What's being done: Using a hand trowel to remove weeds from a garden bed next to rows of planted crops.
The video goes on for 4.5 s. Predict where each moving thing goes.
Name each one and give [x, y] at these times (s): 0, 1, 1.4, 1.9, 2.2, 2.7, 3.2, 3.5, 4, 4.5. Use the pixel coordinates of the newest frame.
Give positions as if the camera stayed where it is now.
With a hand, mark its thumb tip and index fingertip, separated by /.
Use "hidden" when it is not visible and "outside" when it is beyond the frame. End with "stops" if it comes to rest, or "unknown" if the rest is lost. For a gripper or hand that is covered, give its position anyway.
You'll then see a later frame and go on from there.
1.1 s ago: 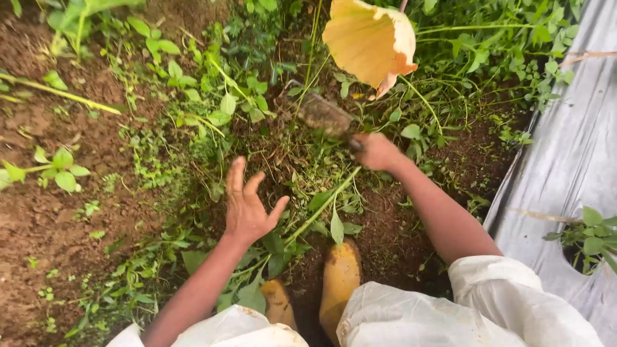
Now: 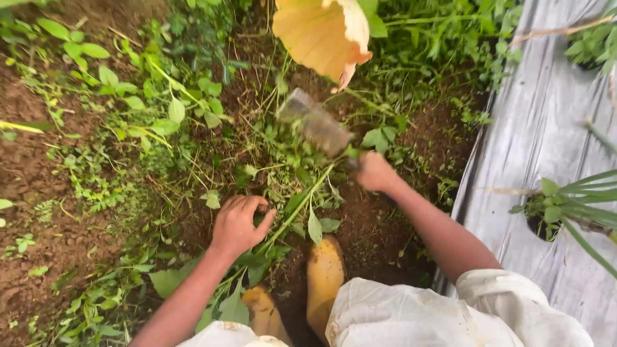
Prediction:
flat-bladed metal hand trowel: [320, 127] [295, 180] [304, 182] [340, 129] [304, 140] [295, 146] [283, 126] [264, 145] [412, 131] [361, 131]
bunch of cut green weeds: [289, 164] [292, 185] [294, 198] [302, 187] [293, 194] [289, 193] [291, 186] [287, 190] [300, 193] [302, 194]
long weed stalk with broad leaves: [270, 241] [252, 261] [254, 267] [228, 270] [219, 278] [209, 285] [201, 287] [219, 276] stops
thin yellow-green weed stem: [269, 39] [258, 81] [139, 175] [162, 194] [154, 210] stops
left hand: [274, 213]/[265, 204] [285, 213]/[269, 202] [276, 183]/[262, 160] [271, 228]/[240, 207] [282, 255]/[245, 230] [273, 255]/[243, 226] [259, 247]/[247, 218] [278, 249]/[259, 230] [259, 196]/[226, 166] [256, 210]/[235, 195]
right hand: [355, 173]/[354, 168] [337, 204]/[335, 200] [348, 202]/[343, 198] [352, 185]/[354, 180] [340, 187]/[340, 189] [340, 191]/[336, 194] [325, 187]/[327, 182] [319, 195]/[317, 190] [388, 188]/[392, 182] [360, 187]/[362, 186]

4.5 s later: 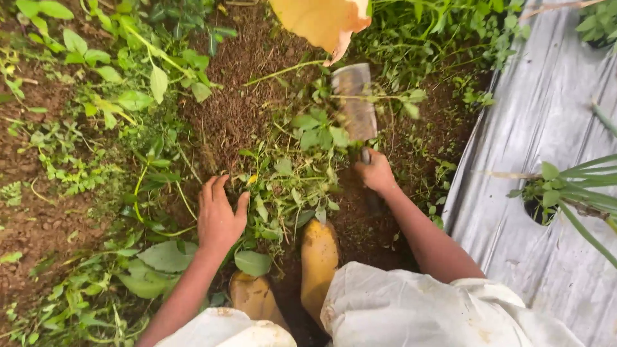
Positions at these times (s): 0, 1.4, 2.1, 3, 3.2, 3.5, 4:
flat-bladed metal hand trowel: [356, 108] [311, 122] [277, 117] [309, 101] [294, 111] hidden hidden
bunch of cut green weeds: [294, 173] [281, 173] [271, 153] [267, 146] [263, 139] [263, 148] [257, 153]
left hand: [247, 190]/[225, 175] [265, 242]/[237, 208] [217, 185]/[245, 149] [233, 209]/[222, 186] [211, 201]/[215, 168] [233, 187]/[239, 161] [235, 163]/[254, 148]
right hand: [354, 166]/[356, 165] [328, 196]/[331, 196] [319, 187]/[318, 185] [323, 144]/[327, 151] [306, 158]/[313, 161] [304, 177]/[310, 184] [310, 178]/[321, 199]

